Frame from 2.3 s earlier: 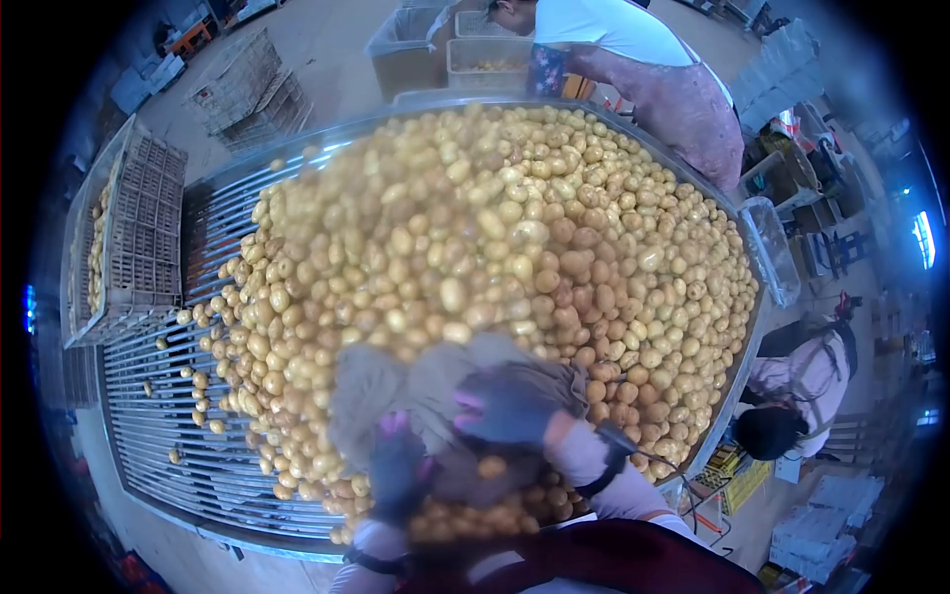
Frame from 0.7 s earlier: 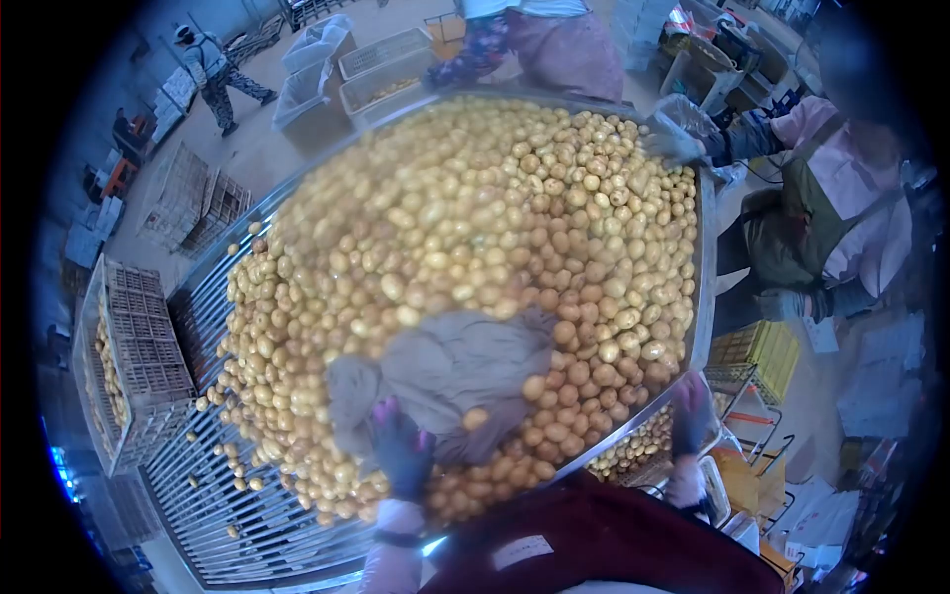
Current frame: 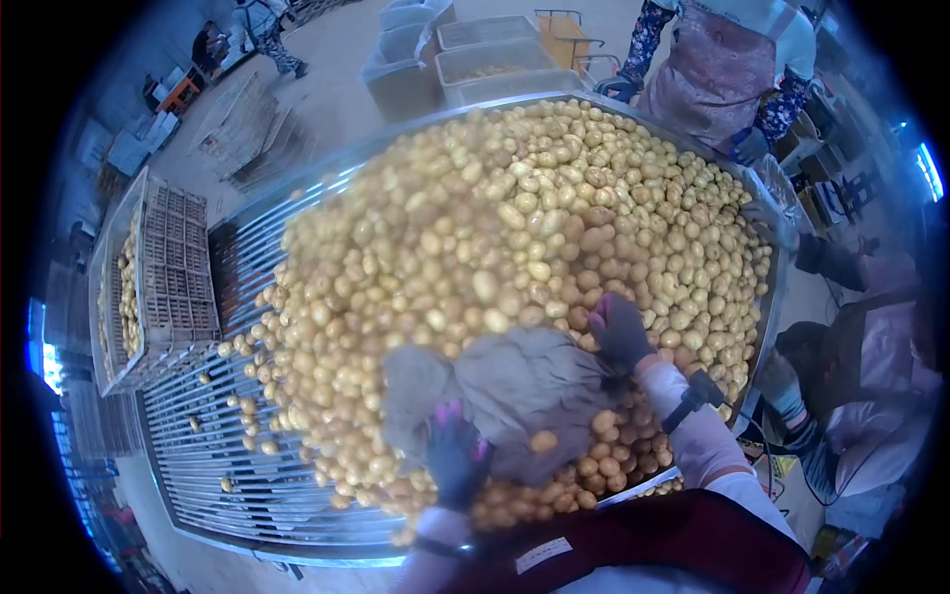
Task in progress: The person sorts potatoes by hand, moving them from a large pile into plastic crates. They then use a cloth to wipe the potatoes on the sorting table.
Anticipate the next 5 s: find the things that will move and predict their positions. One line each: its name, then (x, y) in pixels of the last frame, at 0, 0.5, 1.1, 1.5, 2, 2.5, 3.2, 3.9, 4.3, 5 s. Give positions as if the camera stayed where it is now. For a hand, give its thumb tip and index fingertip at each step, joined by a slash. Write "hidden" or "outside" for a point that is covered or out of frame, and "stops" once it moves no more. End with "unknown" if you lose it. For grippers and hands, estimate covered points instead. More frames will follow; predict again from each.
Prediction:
grey cloth: (497, 398) (478, 412) (482, 401) (498, 406) (509, 400) (502, 366) (499, 359) (501, 375) (511, 457) (495, 385)
left hand: (485, 441)/(472, 426) (486, 444)/(475, 438) (485, 441)/(473, 427) (484, 445)/(459, 411) (482, 442)/(474, 427) (483, 371)/(461, 336) (494, 380)/(469, 340) (405, 392)/(396, 387) (435, 542)/(420, 521) (487, 444)/(483, 412)
right hand: (593, 315)/(601, 306) (453, 302)/(454, 299) (460, 248)/(466, 229) (621, 360)/(637, 339) (674, 440)/(697, 420) (546, 321)/(559, 291) (517, 336)/(517, 327) (579, 375)/(571, 363) (618, 478)/(622, 455) (536, 415)/(539, 370)

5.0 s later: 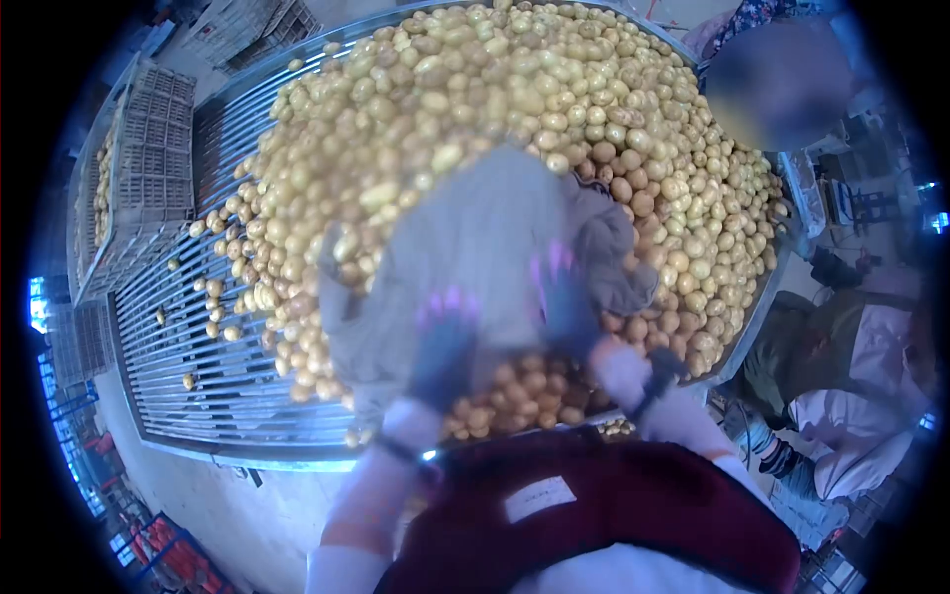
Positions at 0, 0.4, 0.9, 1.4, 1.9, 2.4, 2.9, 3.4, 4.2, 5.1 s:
grey cloth: (487, 267) (476, 262) (467, 290) (585, 361) (598, 310) (564, 337) (594, 292) (552, 133) (560, 202) (564, 208)
left hand: (468, 336)/(469, 298) (463, 289)/(446, 244) (427, 360)/(416, 344) (513, 428)/(515, 400) (578, 337)/(563, 274) (488, 344)/(484, 308) (415, 289)/(409, 277) (497, 80)/(488, 39) (529, 225)/(521, 184) (556, 190)/(550, 146)
right hand: (528, 308)/(540, 256) (485, 265)/(488, 232) (558, 261)/(556, 247) (735, 376)/(736, 358) (679, 263)/(708, 246) (655, 309)/(665, 295) (749, 251)/(750, 244) (622, 56)/(627, 50) (605, 184)/(594, 156) (620, 160)/(619, 134)

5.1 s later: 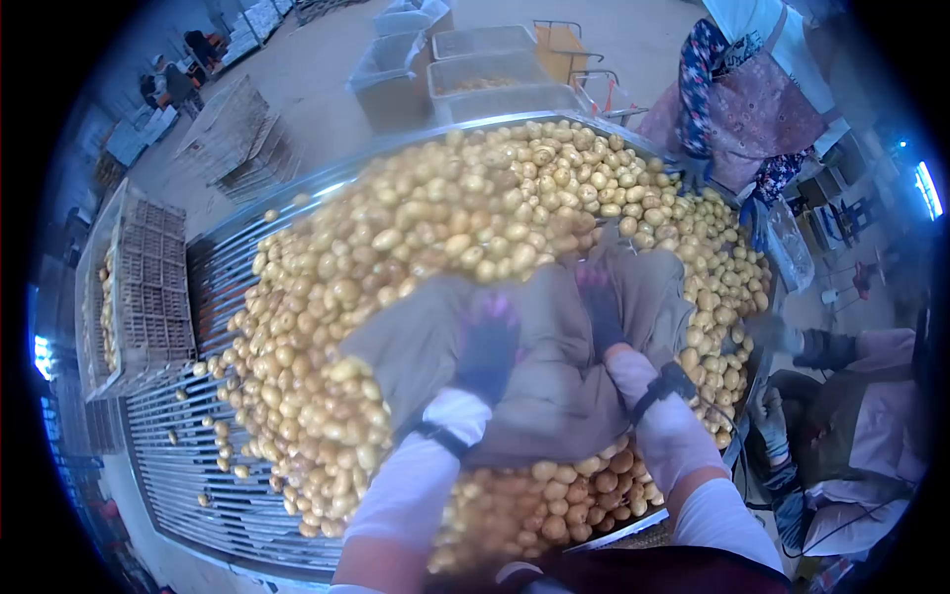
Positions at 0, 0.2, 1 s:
grey cloth: (531, 364) (519, 403) (475, 380)
left hand: (520, 351)/(509, 309) (498, 420)/(493, 380) (493, 355)/(480, 348)
right hand: (586, 297)/(581, 272) (562, 383)/(556, 351) (510, 275)/(505, 239)

